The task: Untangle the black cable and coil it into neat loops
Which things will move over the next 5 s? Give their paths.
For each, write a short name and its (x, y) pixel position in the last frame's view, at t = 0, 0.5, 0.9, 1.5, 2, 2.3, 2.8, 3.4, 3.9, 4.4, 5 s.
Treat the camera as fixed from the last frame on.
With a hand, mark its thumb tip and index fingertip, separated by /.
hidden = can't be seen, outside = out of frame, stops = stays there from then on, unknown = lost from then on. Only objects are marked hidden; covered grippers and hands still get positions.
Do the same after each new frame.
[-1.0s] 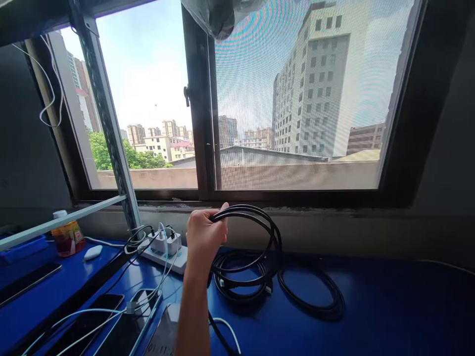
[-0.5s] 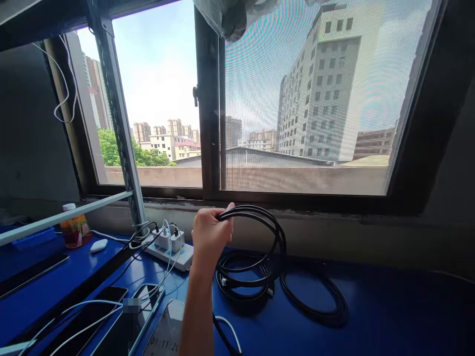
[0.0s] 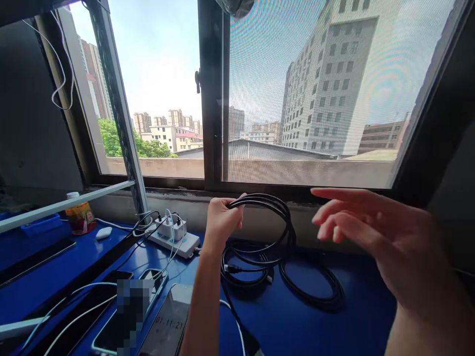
black HDMI cable: (260, 230) (259, 212) (268, 215) (298, 207) (296, 200) (294, 180) (262, 192) (276, 218) (287, 221) (277, 215) (259, 208)
left hand: (247, 195)/(239, 223) (254, 190)/(240, 226) (255, 188)/(234, 221) (268, 201)/(264, 221) (291, 217)/(290, 249) (267, 188)/(272, 199) (236, 180)/(234, 189) (256, 191)/(250, 200) (264, 174)/(265, 204) (251, 178)/(243, 207) (222, 173)/(220, 202)
right hand: (325, 213)/(305, 198) (268, 197)/(266, 187) (284, 199)/(299, 224) (322, 186)/(348, 223) (304, 194)/(323, 238) (307, 194)/(325, 235) (277, 186)/(273, 189) (276, 188)/(275, 169) (292, 186)/(286, 185) (280, 185)/(283, 177) (269, 187)/(269, 172)

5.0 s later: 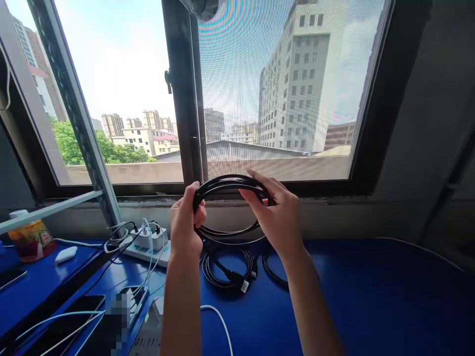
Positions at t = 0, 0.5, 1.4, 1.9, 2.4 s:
black HDMI cable: (235, 209) (245, 216) (252, 231) (247, 223) (250, 211)
left hand: (197, 176)/(196, 206) (241, 194)/(219, 213) (237, 189)/(214, 216) (234, 190)/(204, 220) (222, 175)/(208, 209)
right hand: (242, 187)/(242, 172) (255, 181)/(253, 182) (253, 195)/(260, 220) (261, 191)/(258, 220) (255, 191)/(259, 170)

